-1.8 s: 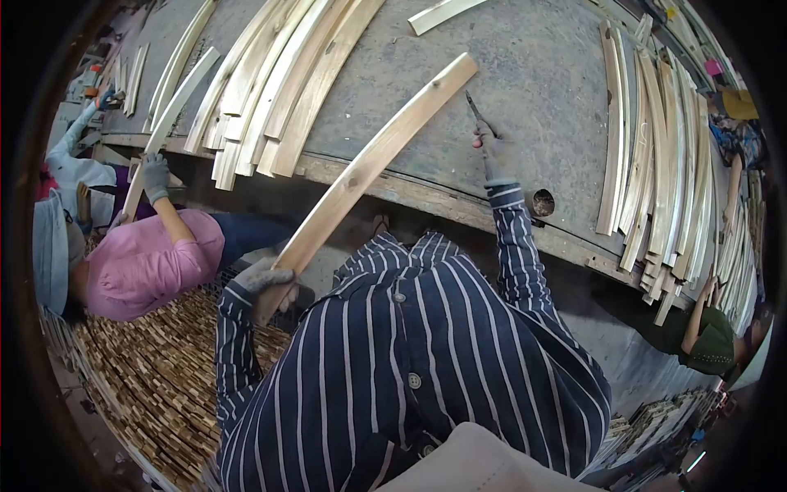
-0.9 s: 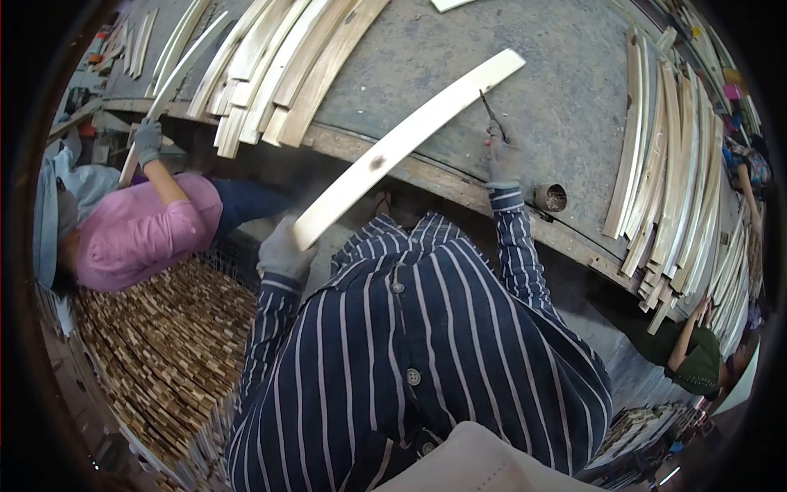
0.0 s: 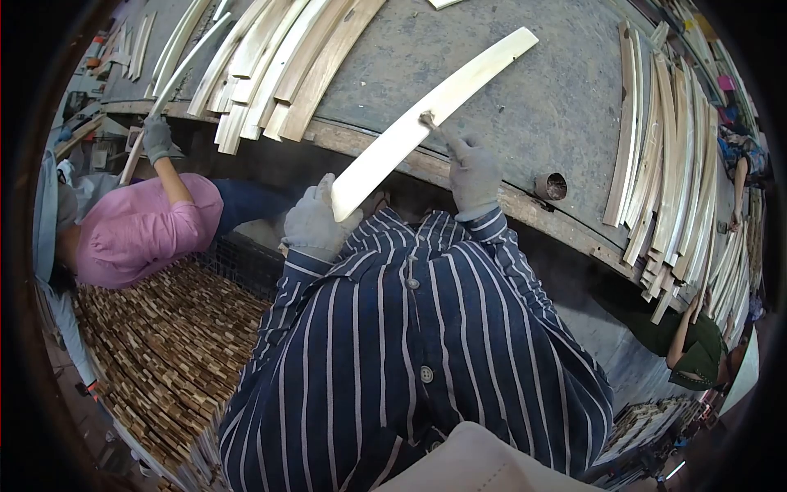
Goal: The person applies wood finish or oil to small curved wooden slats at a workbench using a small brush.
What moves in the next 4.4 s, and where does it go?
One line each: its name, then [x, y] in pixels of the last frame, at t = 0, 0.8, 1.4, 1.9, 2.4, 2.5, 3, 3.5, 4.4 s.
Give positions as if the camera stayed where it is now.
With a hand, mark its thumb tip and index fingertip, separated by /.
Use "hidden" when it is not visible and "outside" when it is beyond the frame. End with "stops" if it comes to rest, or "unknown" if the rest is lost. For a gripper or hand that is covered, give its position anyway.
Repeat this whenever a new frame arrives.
curved wooden slat: hidden [423, 118] [423, 116] [418, 113] [447, 101] [464, 96] [539, 91] [530, 98] [582, 116]
small thin applicator tool: [440, 133] [438, 134] [444, 124] [473, 133] [449, 153] [473, 151] [581, 209] [559, 193] [571, 253]
right hand: [455, 152]/[445, 131] [455, 153]/[441, 134] [459, 142]/[448, 124] [479, 145]/[473, 134] [458, 164]/[449, 152] [482, 165]/[474, 153] [591, 211]/[592, 211] [567, 193]/[566, 187] [547, 269]/[578, 252]

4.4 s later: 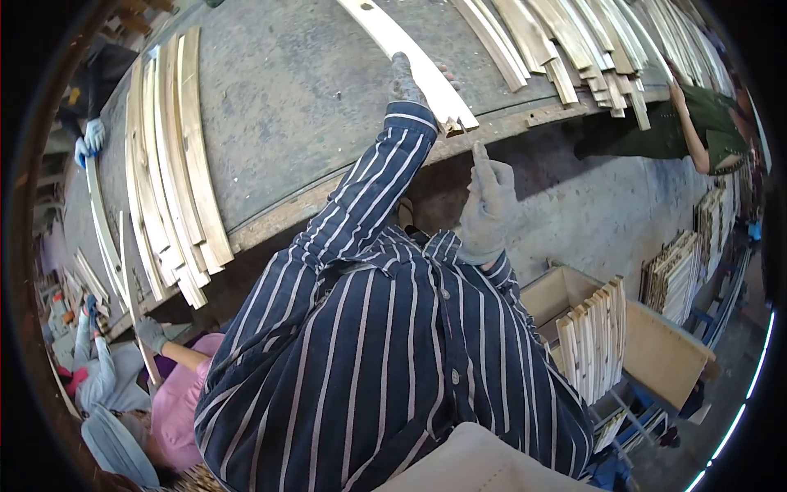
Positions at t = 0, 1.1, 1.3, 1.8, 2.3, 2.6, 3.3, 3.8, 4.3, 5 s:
curved wooden slat: [389, 34] [379, 51] [377, 53] [377, 55] [340, 73] [338, 82] [337, 75] [334, 70] stops
small thin applicator tool: [478, 151] [451, 164] [451, 162] [452, 165] [453, 126] [450, 100] [418, 128] [385, 167] [385, 175] [383, 161]
left hand: [392, 53]/[433, 60] [383, 72]/[423, 83] [380, 76]/[420, 87] [379, 78]/[415, 89] [374, 107]/[362, 120] [372, 132]/[335, 127] [346, 113]/[355, 109] [345, 102]/[355, 99] [348, 103]/[354, 98] [347, 104]/[348, 96]
right hand: [474, 183]/[480, 145] [469, 203]/[461, 166] [468, 197]/[460, 163] [468, 193]/[459, 165] [463, 134]/[458, 124] [454, 96]/[455, 92] [431, 131]/[422, 124] [412, 179]/[395, 165] [416, 191]/[398, 176] [407, 173]/[393, 160]

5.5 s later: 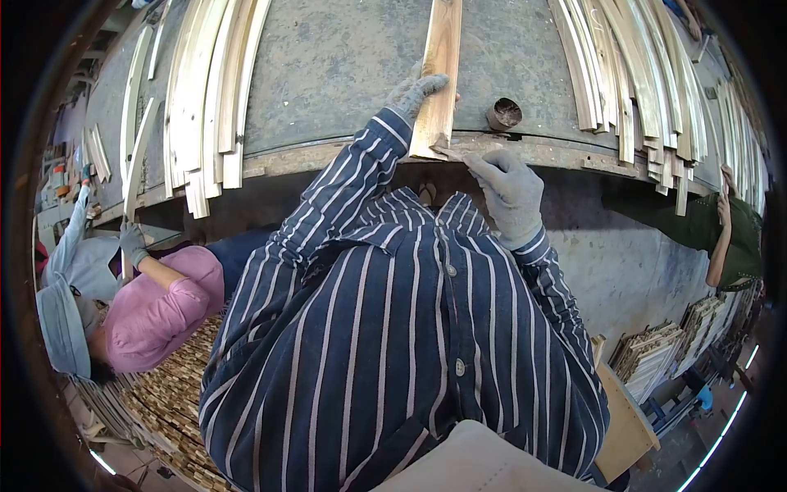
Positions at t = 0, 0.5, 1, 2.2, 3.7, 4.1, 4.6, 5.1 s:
curved wooden slat: [444, 39] [443, 40] [442, 40] [317, 139] [386, 62] stops
small thin applicator tool: [460, 156] [461, 147] [461, 145] [350, 65] [394, 119] [392, 119] [390, 123] [394, 127]
left hand: [446, 77]/[440, 69] [445, 77]/[443, 74] [442, 78]/[442, 76] [266, 246]/[252, 235] [376, 158]/[344, 117] [370, 154]/[341, 123] [368, 158]/[327, 107] [369, 160]/[330, 114]
right hand: [482, 176]/[470, 158] [483, 164]/[472, 148] [481, 162]/[472, 144] [359, 70]/[347, 63] [413, 135]/[397, 116] [419, 137]/[401, 122] stops

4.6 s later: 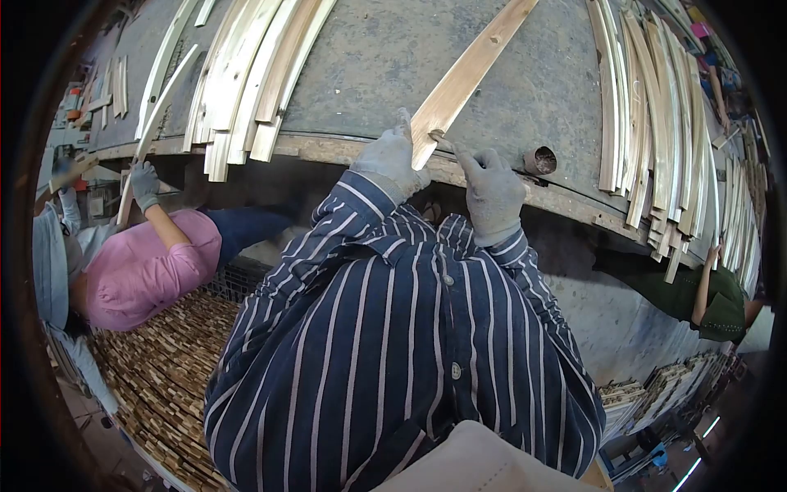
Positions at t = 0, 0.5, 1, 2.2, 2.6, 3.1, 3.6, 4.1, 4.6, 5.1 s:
curved wooden slat: [461, 81] [462, 83] [461, 82] [451, 83] [453, 83] [456, 85] [455, 85] [453, 86] [447, 97] [457, 92]
small thin applicator tool: [451, 146] [453, 150] [446, 156] [433, 124] [456, 128] [458, 133] [454, 131] [449, 135] hidden hidden
left hand: [422, 172]/[393, 111] [422, 174]/[394, 119] [420, 174]/[394, 135] [413, 171]/[431, 157] [416, 181]/[423, 167] [419, 182]/[427, 169] [416, 185]/[420, 174] [413, 176]/[429, 159] [407, 194]/[420, 179] [413, 195]/[423, 174]
right hand: [476, 168]/[460, 150] [475, 169]/[462, 148] [466, 166]/[455, 149] [451, 151]/[440, 127] [480, 162]/[467, 140] [479, 165]/[467, 145] [479, 159]/[464, 137] [469, 160]/[458, 141] [548, 157]/[542, 143] [556, 161]/[556, 157]

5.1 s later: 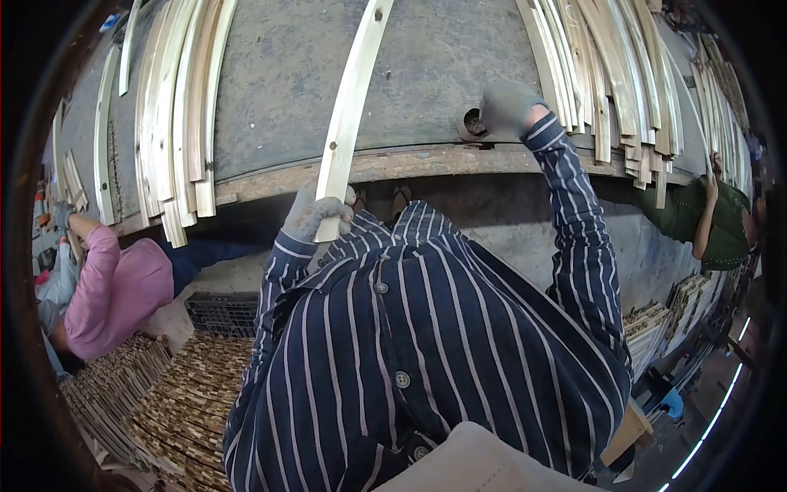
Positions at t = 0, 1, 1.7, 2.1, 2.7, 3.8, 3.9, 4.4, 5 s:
curved wooden slat: [353, 89] [344, 92] [355, 85] [352, 87] [347, 93] [376, 90] [385, 74] [563, 222] [519, 409]
small thin applicator tool: hidden [357, 139] [365, 139] [363, 129] [359, 139] [367, 64] [371, 63] [555, 230] [533, 411]
left hand: [340, 210]/[348, 183] [341, 204]/[358, 176] [348, 206]/[351, 185] [347, 204]/[351, 196] [340, 206]/[354, 181] [372, 208]/[350, 163] [374, 206]/[350, 158] [415, 253]/[428, 205] [492, 341]/[530, 329]
right hand: [491, 120]/[491, 115] [382, 151]/[368, 136] [401, 150]/[380, 137] [398, 143]/[377, 130] [380, 153]/[371, 139] [365, 68]/[387, 75] [368, 70]/[393, 72] [562, 235]/[595, 252] [530, 409]/[524, 417]

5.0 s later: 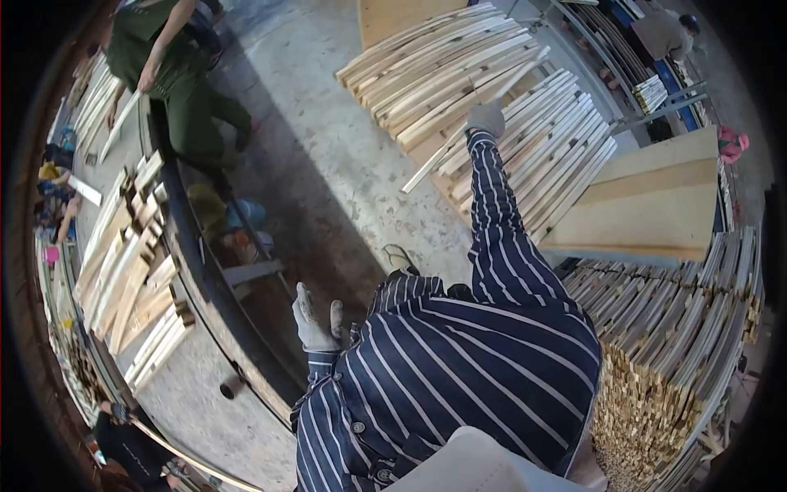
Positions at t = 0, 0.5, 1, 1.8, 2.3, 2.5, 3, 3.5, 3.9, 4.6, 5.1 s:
curved wooden slat: [480, 117] [496, 118] hidden hidden hidden hidden hidden hidden hidden hidden hidden
small thin applicator tool: [473, 96] hidden hidden [199, 389] [286, 468] [318, 490] outside outside outside outside outside
left hand: [336, 304]/[300, 285] [342, 238]/[315, 215] [327, 276]/[295, 269] outside [364, 488]/outside [363, 490]/outside outside outside outside outside outside
right hand: [471, 103]/[489, 99] [489, 99]/[516, 94] [483, 83]/[504, 92] [209, 397]/[194, 386] [289, 466]/[280, 467] [313, 486]/[313, 491] outside outside [325, 491]/outside [319, 491]/outside [324, 487]/outside

